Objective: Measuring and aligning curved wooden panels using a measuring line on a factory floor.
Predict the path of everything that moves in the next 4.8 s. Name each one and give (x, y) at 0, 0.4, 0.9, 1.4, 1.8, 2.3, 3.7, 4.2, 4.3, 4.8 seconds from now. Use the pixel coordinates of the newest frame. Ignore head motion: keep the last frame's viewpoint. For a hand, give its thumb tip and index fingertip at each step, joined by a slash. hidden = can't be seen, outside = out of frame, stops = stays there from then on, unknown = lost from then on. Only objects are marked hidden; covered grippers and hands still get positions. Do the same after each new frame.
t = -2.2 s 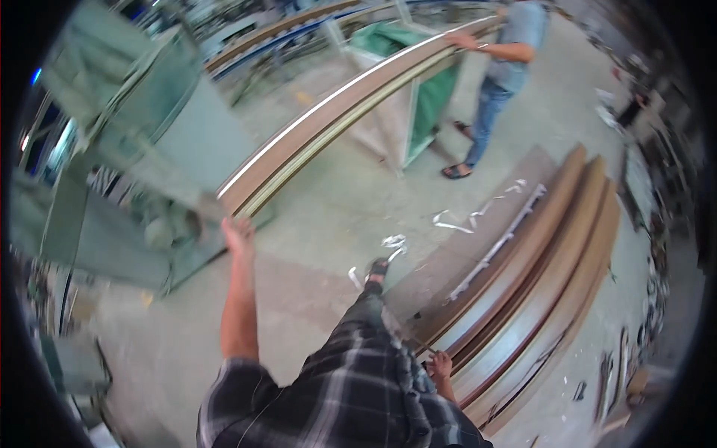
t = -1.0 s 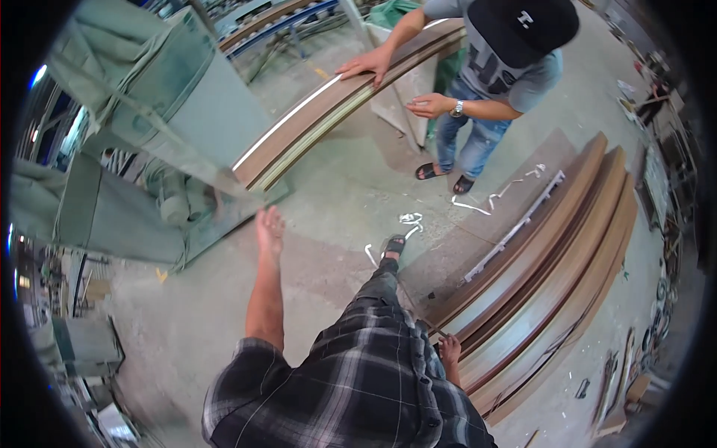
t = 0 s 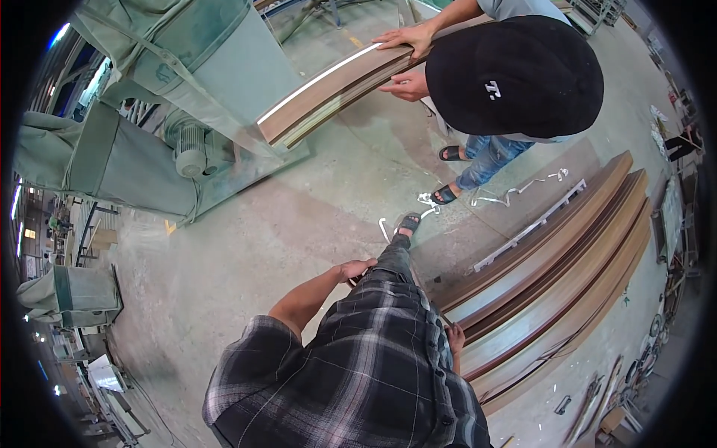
thin brown edge-banding strip: (423, 293) (427, 297) (428, 310) (428, 310) (428, 307) (427, 304) (443, 265) (466, 244) (474, 240) (433, 250)
right hand: (452, 326)/(455, 319) (451, 327)/(451, 321) (445, 335)/(447, 330) (446, 332)/(447, 327) (446, 332)/(449, 329) (448, 328)/(450, 322) (459, 300)/(467, 283) (613, 335)/(614, 322) (615, 333)/(614, 321) (463, 248)/(464, 237)

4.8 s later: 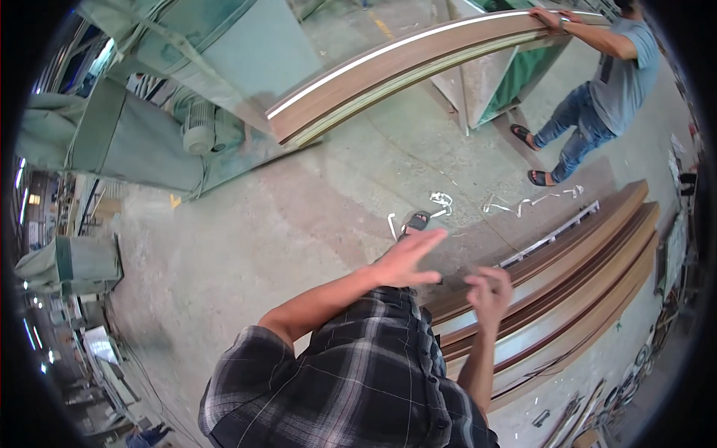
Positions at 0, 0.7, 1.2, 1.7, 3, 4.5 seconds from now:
thin brown edge-banding strip: (448, 280) (454, 155) (418, 118) (462, 105) (365, 231) (509, 103)
left hand: (436, 266)/(444, 237) (343, 179)/(343, 171) (322, 169)/(318, 170) (349, 149)/(346, 152) (399, 209)/(397, 211) (532, 92)/(527, 94)
right hand: (479, 282)/(481, 271) (620, 124)/(614, 130) (555, 82)/(549, 83) (562, 86)/(558, 82) (431, 148)/(423, 147) (507, 124)/(503, 118)

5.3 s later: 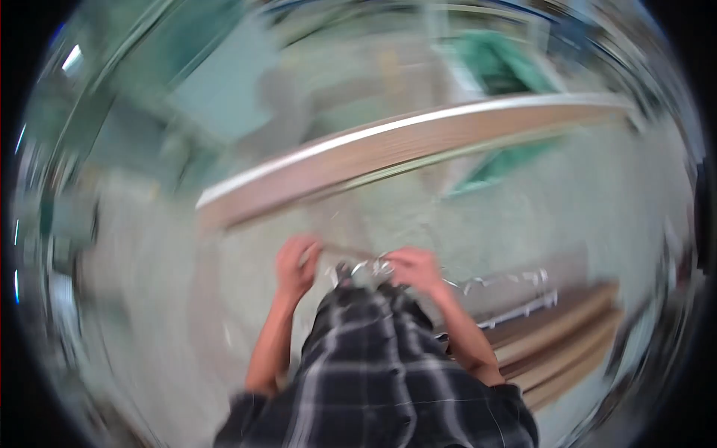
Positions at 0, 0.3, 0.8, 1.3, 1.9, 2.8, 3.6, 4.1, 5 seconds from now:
thin brown edge-banding strip: (350, 252) (329, 253) (266, 235) (256, 222) (253, 222) (256, 219) (251, 219) (253, 226) (267, 227)
left hand: (314, 246)/(315, 246) (291, 254)/(290, 253) (236, 237)/(237, 233) (239, 229)/(236, 225) (233, 225)/(227, 224) (233, 225)/(229, 223) (232, 226)/(229, 225) (233, 233)/(229, 231) (246, 238)/(243, 236)
right hand: (393, 266)/(388, 258) (367, 257)/(365, 251) (284, 234)/(288, 230) (273, 220)/(276, 217) (271, 216)/(276, 215) (276, 214)/(280, 211) (272, 217)/(277, 214) (275, 224)/(280, 223) (287, 221)/(293, 219)

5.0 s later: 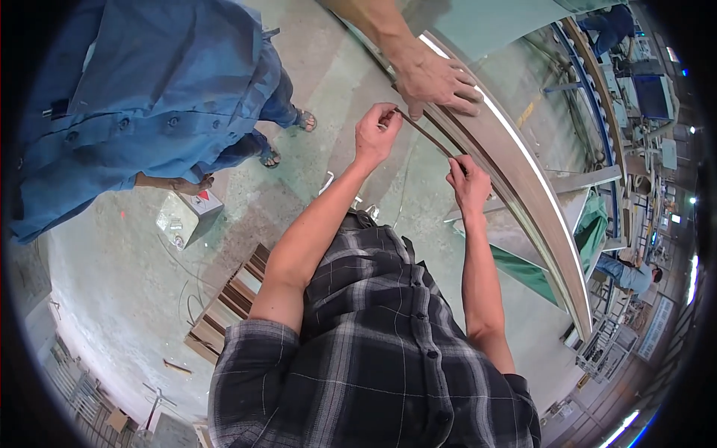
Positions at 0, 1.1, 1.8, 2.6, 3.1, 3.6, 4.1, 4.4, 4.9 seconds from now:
thin brown edge-banding strip: (429, 137) (402, 178) (358, 190) (398, 222) (429, 233) (415, 233) (417, 236) (414, 238) (407, 238)
left hand: (398, 116)/(393, 108) (355, 161)/(351, 161) (330, 216)/(330, 214) (362, 235)/(359, 227) (474, 146)/(442, 115) (493, 152)/(453, 121) unknown
right hand: (452, 160)/(455, 163) (419, 187)/(423, 185) (388, 223)/(394, 219) (417, 262)/(417, 264) (434, 260)/(434, 262) (423, 252)/(422, 259) (425, 255)/(423, 260) stops

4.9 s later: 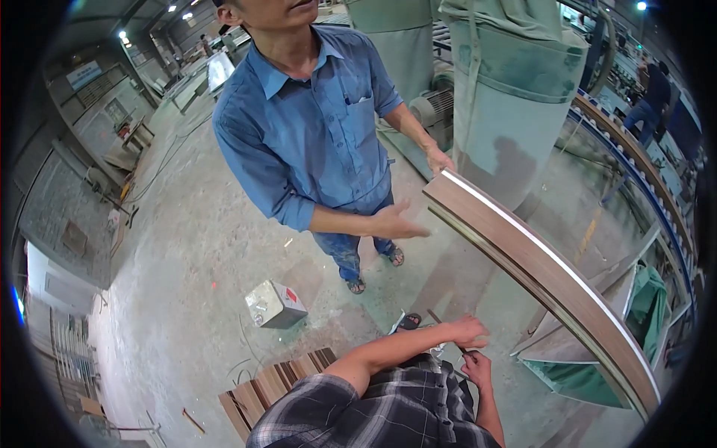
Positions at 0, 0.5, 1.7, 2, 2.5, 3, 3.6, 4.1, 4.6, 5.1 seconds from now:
thin brown edge-banding strip: (450, 334) (453, 356) (447, 361) (460, 365) (482, 351) (480, 365) (481, 370) (482, 371) (480, 371) (477, 369)
left hand: (483, 344)/(487, 333) (443, 347)/(439, 341) (387, 305)/(378, 301) (394, 303)/(385, 300) (402, 297)/(391, 295) (398, 310)/(393, 305) (401, 317)/(398, 315) (403, 324)/(399, 319) stops
right hand: (465, 358)/(466, 358) (462, 373)/(462, 374) (489, 422)/(489, 423) (505, 423)/(505, 424) (536, 406)/(536, 407) (530, 412)/(532, 410) (543, 411)/(543, 410) (543, 413)/(543, 413) (539, 413)/(539, 413) (536, 410)/(536, 410)

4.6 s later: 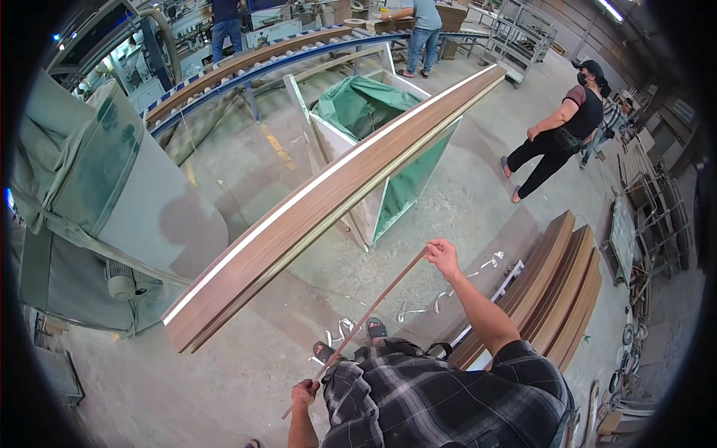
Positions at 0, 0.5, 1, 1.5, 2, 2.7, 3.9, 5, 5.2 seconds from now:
thin brown edge-banding strip: (369, 312) (366, 316) (362, 310) (378, 299) (410, 284) (309, 326) (282, 395) (243, 308) (257, 313)
left hand: (319, 383)/(314, 384) (318, 385)/(313, 386) (315, 385)/(310, 386) (311, 376)/(306, 378) (298, 380)/(294, 380) (304, 397)/(313, 400) (345, 432)/(346, 423) (313, 431)/(316, 430) (305, 432)/(307, 432)
right hand: (428, 247)/(428, 246) (424, 250)/(424, 249) (429, 248)/(428, 249) (455, 218)/(453, 217) (469, 217)/(469, 212) (409, 197)/(406, 204) (272, 252)/(268, 255) (293, 281)/(290, 279) (300, 292)/(299, 289)

